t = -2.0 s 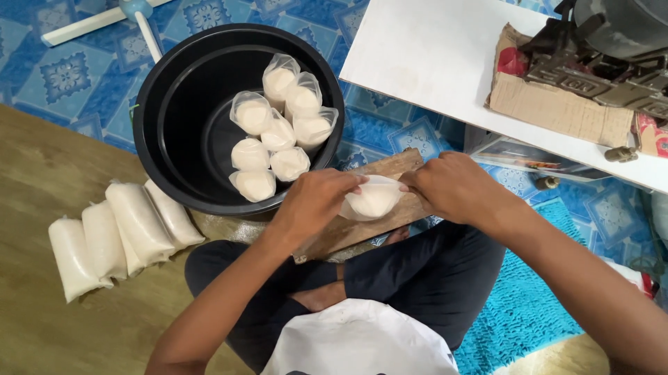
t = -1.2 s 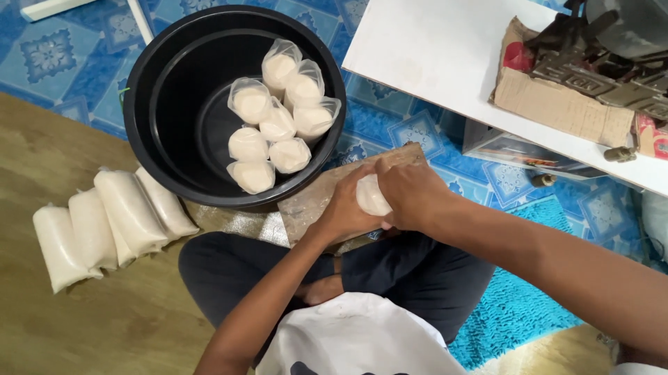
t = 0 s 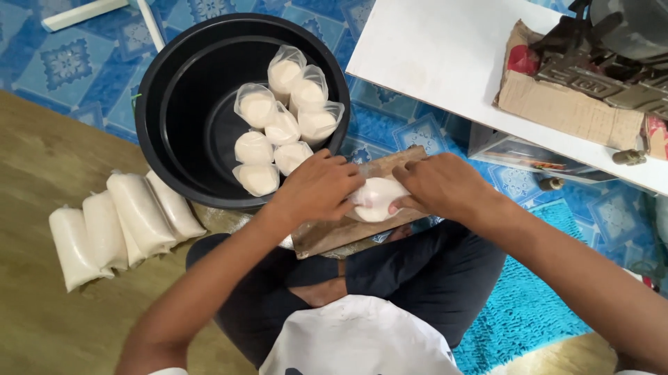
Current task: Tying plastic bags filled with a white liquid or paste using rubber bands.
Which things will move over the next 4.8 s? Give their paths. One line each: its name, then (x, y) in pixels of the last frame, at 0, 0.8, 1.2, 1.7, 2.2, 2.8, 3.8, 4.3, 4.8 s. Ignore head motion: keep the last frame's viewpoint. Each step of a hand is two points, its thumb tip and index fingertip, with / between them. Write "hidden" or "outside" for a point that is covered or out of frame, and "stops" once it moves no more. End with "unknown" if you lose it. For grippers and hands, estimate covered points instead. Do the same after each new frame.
left hand: (358, 201)/(348, 188) (347, 195)/(341, 192) (345, 190)/(342, 189) (347, 191)/(336, 195) (377, 249)/(357, 150) (393, 214)/(379, 169) (399, 216)/(387, 180) stops
right hand: (395, 200)/(411, 178) (416, 186)/(425, 189) (414, 184)/(427, 192) (416, 184)/(424, 189) (409, 185)/(423, 188) (390, 196)/(374, 151) (414, 188)/(411, 203) (409, 181)/(420, 200) (415, 186)/(420, 200)

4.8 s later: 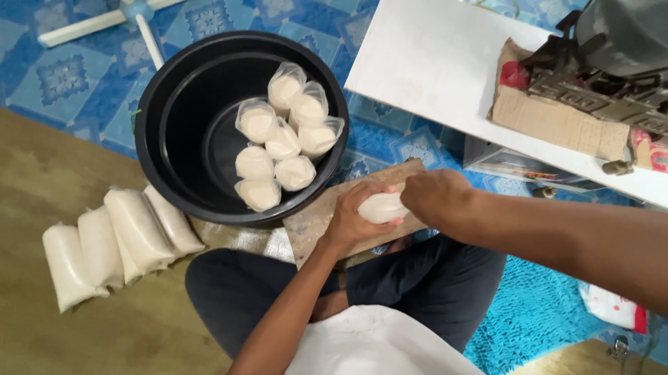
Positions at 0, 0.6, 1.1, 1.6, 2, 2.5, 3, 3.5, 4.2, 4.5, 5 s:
left hand: (401, 225)/(391, 192) (375, 240)/(362, 178) (393, 224)/(376, 166) (399, 214)/(355, 171) (394, 226)/(354, 171) (396, 233)/(376, 185) (393, 231)/(378, 182) (395, 227)/(375, 185) (399, 218)/(384, 182) (395, 212)/(382, 192) (392, 215)/(385, 196)
right hand: (416, 196)/(422, 210) (393, 177)/(402, 177) (394, 175)/(386, 160) (404, 220)/(395, 195) (412, 200)/(415, 205) (414, 186)/(409, 197) (422, 237)/(388, 143) (394, 227)/(386, 189) (401, 207)/(408, 200) (402, 192)/(413, 204) (410, 192)/(422, 206)

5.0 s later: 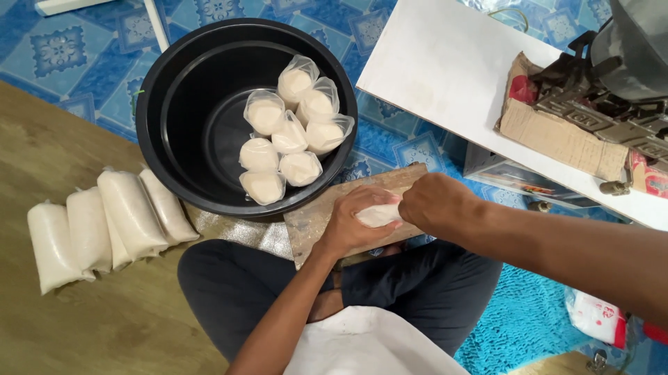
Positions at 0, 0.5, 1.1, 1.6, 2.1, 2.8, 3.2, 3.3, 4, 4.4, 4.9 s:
clear plastic bag with white filling: (378, 215) (382, 212) (391, 212) (393, 218) (400, 219) (385, 215) (391, 215) (392, 217) (379, 218) stops
left hand: (400, 224)/(395, 205) (402, 226)/(394, 203) (390, 211)/(391, 213) (396, 213)/(389, 199) (410, 230)/(409, 193) (389, 274)/(386, 173) (408, 244)/(398, 192) (408, 244)/(399, 192) (408, 236)/(394, 200) (408, 236)/(393, 201) (404, 235)/(388, 200)
right hand: (416, 202)/(428, 216) (416, 197)/(430, 214) (419, 222)/(421, 209) (403, 214)/(405, 207) (417, 209)/(423, 205) (413, 207)/(419, 206) (417, 244)/(427, 192) (412, 255)/(414, 181) (412, 204)/(418, 217) (418, 200)/(428, 224) (418, 199)/(430, 226)

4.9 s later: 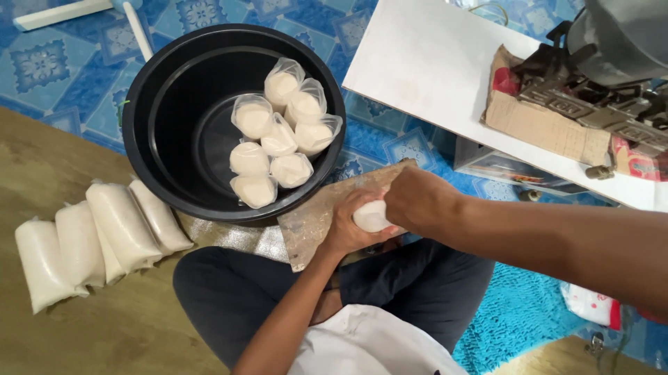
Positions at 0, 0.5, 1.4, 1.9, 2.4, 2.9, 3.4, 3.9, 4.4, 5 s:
clear plastic bag with white filling: (372, 216) (390, 216) (389, 217) (401, 219) (385, 216) (380, 220) (376, 213) (376, 220) (378, 228) (385, 238)
left hand: (399, 229)/(381, 195) (403, 236)/(391, 195) (378, 210)/(380, 211) (394, 233)/(383, 194) (361, 220)/(356, 206) (365, 218)/(361, 217) (362, 216)/(356, 219) (356, 217)/(348, 225) (349, 234)/(338, 236) (367, 234)/(361, 243)
right hand: (410, 193)/(424, 218) (418, 264)/(414, 187) (411, 211)/(409, 207) (414, 213)/(413, 211) (420, 212)/(418, 209) (386, 240)/(393, 194) (390, 234)/(393, 222) (407, 214)/(409, 218) (403, 226)/(412, 237) (410, 242)/(413, 251)

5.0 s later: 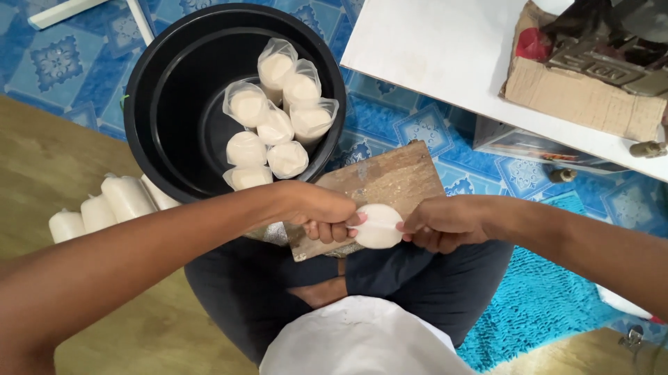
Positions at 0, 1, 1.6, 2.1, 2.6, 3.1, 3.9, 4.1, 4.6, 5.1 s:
clear plastic bag with white filling: (377, 226) (553, 163) (365, 213) (399, 213) (390, 166) (551, 227) (369, 200) (363, 223) (357, 197) (365, 189)
left hand: (356, 223)/(348, 232) (463, 218)/(459, 203) (331, 233)/(322, 241) (382, 185)/(363, 195) (410, 139)/(389, 139) (459, 263)/(425, 247) (354, 189)/(331, 210) (356, 198)/(341, 217) (349, 189)/(346, 206) (360, 187)/(366, 193)
right hand: (405, 230)/(407, 240) (430, 201)/(439, 209) (422, 225)/(417, 214) (479, 209)/(458, 212) (428, 182)/(426, 184) (411, 193)/(404, 200) (405, 184)/(402, 192) (406, 204)/(403, 204) (386, 194)/(384, 212) (388, 188)/(382, 191)

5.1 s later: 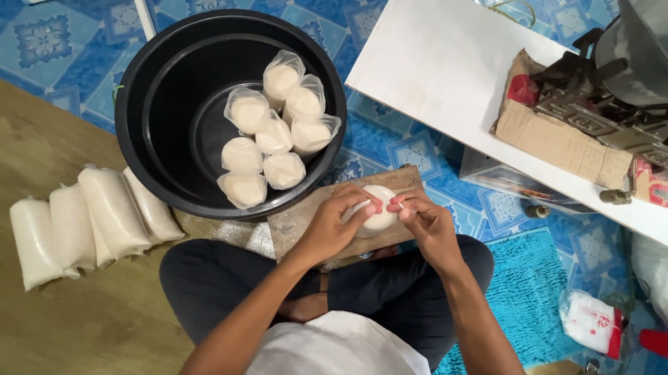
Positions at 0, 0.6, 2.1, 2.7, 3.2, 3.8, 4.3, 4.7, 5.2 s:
left hand: (374, 207)/(378, 213) (361, 203)/(385, 208) (380, 205)/(379, 216) (383, 210)/(379, 211) (379, 200)/(378, 199) (380, 196)/(378, 192) (374, 187)/(375, 191) (370, 178)/(370, 181) (385, 199)/(379, 200)
right hand: (398, 210)/(390, 212) (396, 211)/(394, 212) (387, 197)/(387, 197) (390, 193)/(396, 182) (382, 207)/(394, 198) (384, 202)/(389, 209) (386, 209)/(390, 219) (387, 225)/(396, 240) (397, 205)/(399, 217)

